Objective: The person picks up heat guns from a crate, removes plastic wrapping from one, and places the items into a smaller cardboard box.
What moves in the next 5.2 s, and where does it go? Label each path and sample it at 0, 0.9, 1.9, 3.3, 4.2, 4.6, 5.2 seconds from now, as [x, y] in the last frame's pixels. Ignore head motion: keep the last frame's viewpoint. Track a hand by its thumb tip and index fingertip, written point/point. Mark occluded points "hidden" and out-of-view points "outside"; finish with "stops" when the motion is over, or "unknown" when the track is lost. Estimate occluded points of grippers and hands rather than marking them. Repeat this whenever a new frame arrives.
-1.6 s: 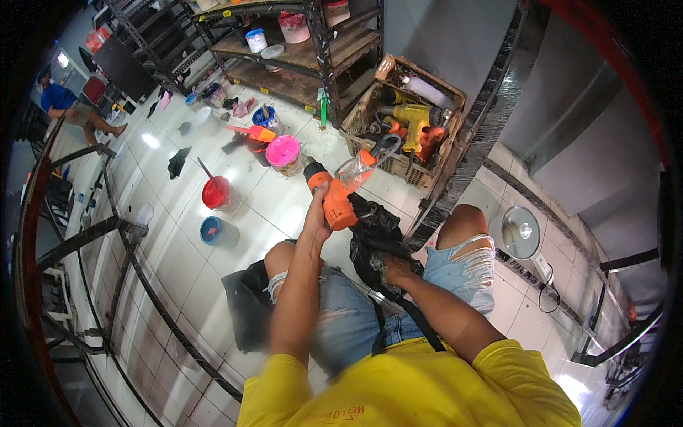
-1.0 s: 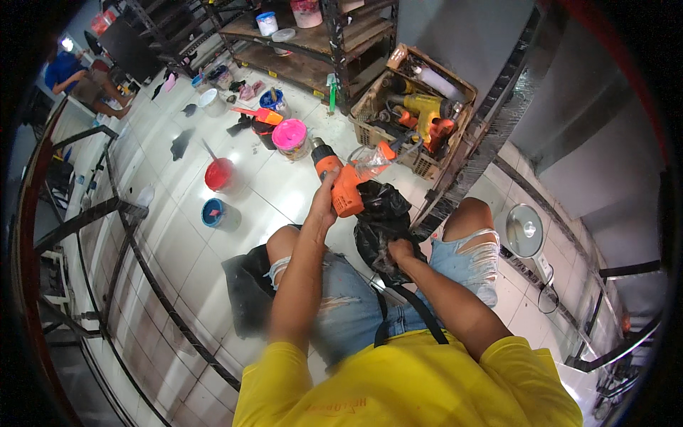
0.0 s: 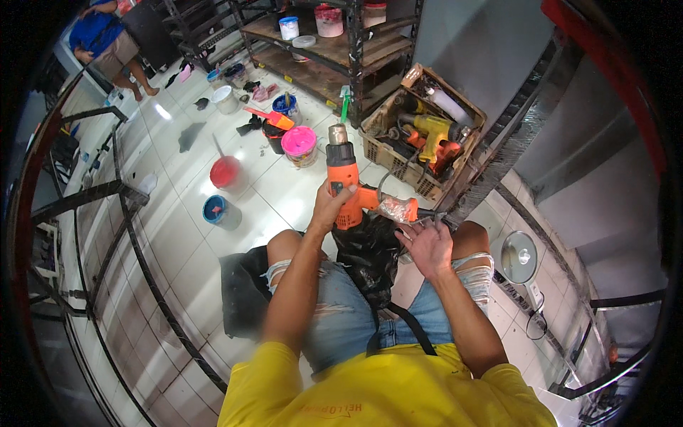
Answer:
orange heat gun with plastic-wrapped handle: [350, 194] [355, 201] [352, 192] [357, 230] [348, 228] [353, 226] [381, 214]
left hand: [352, 186]/[349, 181] [355, 195]/[357, 189] [339, 177]/[362, 181] [352, 214]/[354, 191] [343, 215]/[346, 190] [349, 216]/[349, 189] [381, 225]/[370, 195]
right hand: [437, 217]/[410, 212] [414, 160]/[405, 166] [412, 220]/[409, 187] [381, 197]/[376, 188] [359, 199]/[358, 190] [362, 196]/[360, 191] [383, 210]/[388, 195]

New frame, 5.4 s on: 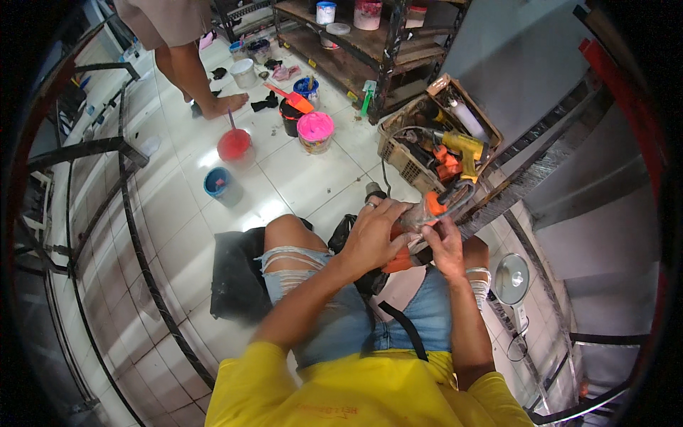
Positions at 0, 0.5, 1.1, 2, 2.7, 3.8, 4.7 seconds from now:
orange heat gun with plastic-wrapped handle: [403, 230] [407, 238] [408, 236] [401, 241] [406, 239] [358, 228] [359, 232]
left hand: [408, 237]/[408, 203] [424, 250]/[426, 218] [422, 258]/[423, 225] [413, 235]/[408, 231] [412, 234]/[415, 225] [313, 171]/[352, 173] [322, 175]/[366, 182]
right hand: [422, 228]/[425, 209] [440, 246]/[440, 221] [431, 252]/[434, 229] [423, 260]/[423, 236] [426, 251]/[430, 232] [367, 202]/[366, 193] [369, 205]/[370, 200]

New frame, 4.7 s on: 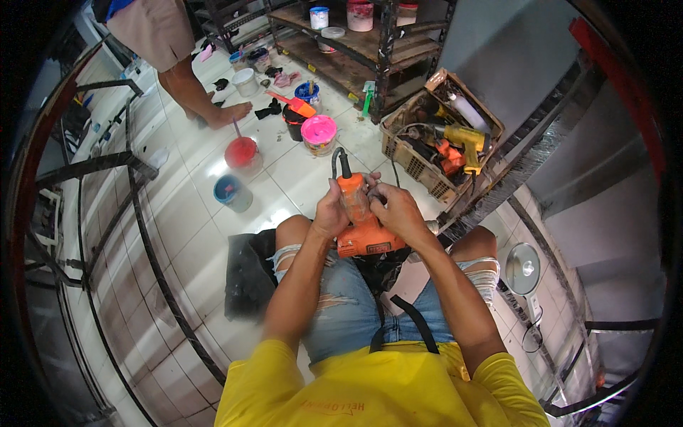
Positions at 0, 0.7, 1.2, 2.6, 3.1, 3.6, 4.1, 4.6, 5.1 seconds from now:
orange heat gun with plastic-wrapped handle: [366, 227] [365, 229] [365, 230] [366, 227] [387, 234] [399, 238] [418, 231] [421, 230] [428, 221]
left hand: [326, 174]/[369, 179] [327, 178]/[372, 182] [329, 179]/[372, 182] [334, 173]/[369, 171] [370, 182]/[384, 179] [388, 196]/[389, 185] [398, 210]/[401, 197] [369, 181]/[375, 180] [412, 251]/[417, 201]
right hand: [374, 201]/[376, 196] [374, 206]/[373, 200] [374, 208]/[377, 203] [358, 219]/[374, 191] [385, 219]/[384, 197] [402, 225]/[391, 206] [445, 209]/[421, 188] [454, 208]/[434, 184] [459, 194]/[446, 182]

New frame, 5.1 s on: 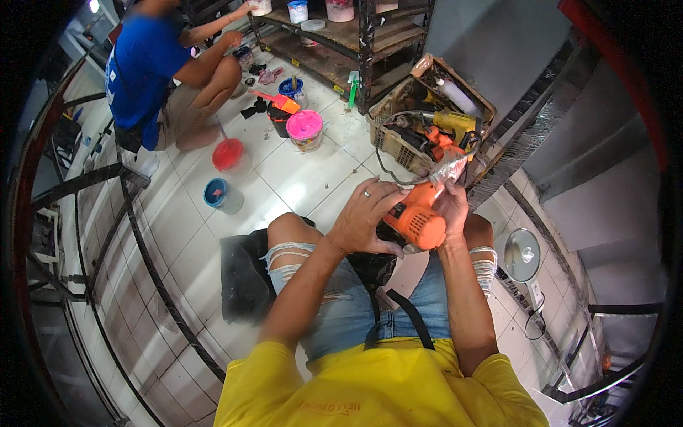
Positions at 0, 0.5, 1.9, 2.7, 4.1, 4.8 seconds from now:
orange heat gun with plastic-wrapped handle: [418, 213] [355, 188] [322, 182] [371, 189] [324, 171] [338, 209]
left hand: [402, 245]/[404, 194] [350, 184]/[349, 167] [297, 170]/[332, 160] [347, 168]/[396, 162] [297, 155]/[336, 146] [302, 191]/[345, 177]
right hand: [449, 183]/[436, 171] [426, 171]/[416, 159] [401, 143]/[394, 146] [405, 266]/[400, 251] [404, 209]/[395, 206] [394, 164]/[406, 156]

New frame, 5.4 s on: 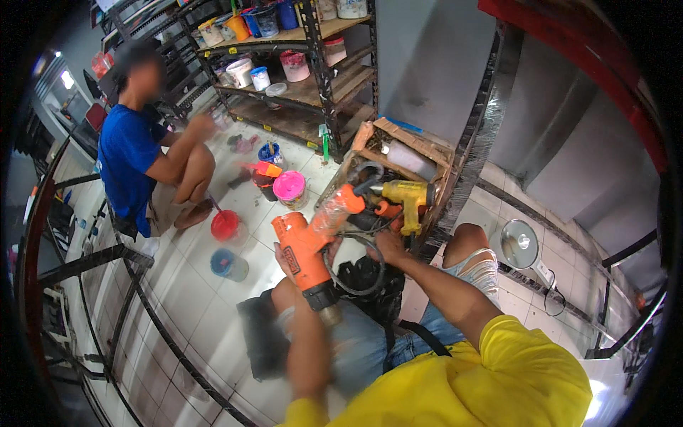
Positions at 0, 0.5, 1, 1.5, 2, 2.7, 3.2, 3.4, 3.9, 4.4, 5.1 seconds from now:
orange heat gun with plastic-wrapped handle: [305, 246] [288, 247] [285, 247] [288, 250] [286, 249] [298, 240] [315, 245] [328, 222] [313, 223] [318, 228] [311, 236]
yellow heat gun: [407, 194] [407, 194] [384, 194] [378, 183] stops
orange heat gun: [391, 211] [391, 211] [391, 211] [391, 211] [409, 215] [386, 224] stops
left hand: [273, 245]/[296, 222] [266, 239]/[281, 222] [264, 240]/[280, 228] [261, 246]/[286, 223] [270, 236]/[283, 217] [262, 242]/[293, 210] [272, 241]/[310, 212] [278, 223]/[317, 185] [278, 225]/[302, 199] [283, 230]/[305, 210] [274, 235]/[297, 212]
right hand: [367, 249]/[377, 238] [393, 244]/[394, 229] [386, 209]/[391, 199] [377, 171]/[380, 169] [387, 222]/[389, 217] [392, 103]/[395, 104] [354, 134]/[358, 140] [325, 165]/[330, 170] [402, 214]/[404, 210] [393, 165]/[399, 171] [416, 144]/[420, 159]

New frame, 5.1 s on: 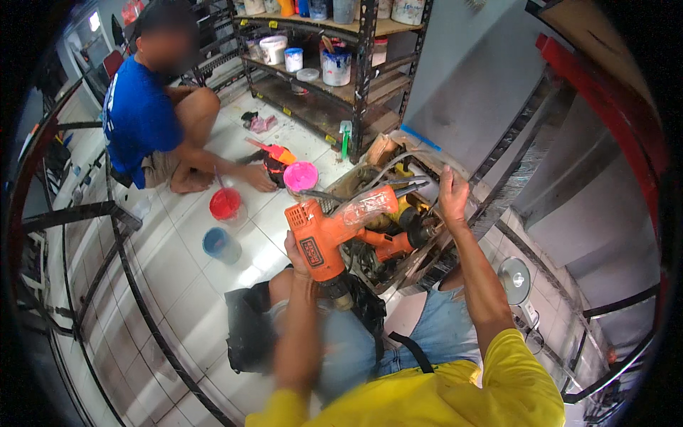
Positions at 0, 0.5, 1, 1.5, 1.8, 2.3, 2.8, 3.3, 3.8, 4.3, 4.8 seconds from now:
orange heat gun with plastic-wrapped handle: [320, 237] [316, 236] [305, 228] [316, 227] [294, 233] [300, 250] [381, 263] [432, 278] [424, 291] [388, 306] [385, 308]
left hand: [282, 230]/[309, 209] [280, 231]/[307, 211] [272, 225]/[300, 201] [279, 225]/[305, 198] [258, 237]/[284, 202] [253, 259]/[273, 221] [370, 277]/[364, 242] [431, 308]/[423, 269] [374, 250]/[382, 248] [372, 247]/[369, 249] [359, 244]/[371, 247]
right hand: [446, 167]/[444, 181] [448, 161]/[445, 176] [396, 245]/[398, 245] [400, 258]/[395, 253] [432, 248]/[424, 246] [423, 262]/[414, 254] [405, 284]/[395, 257] [437, 258]/[413, 257] [428, 275]/[403, 279] [386, 300]/[386, 296] [384, 305]/[392, 299]

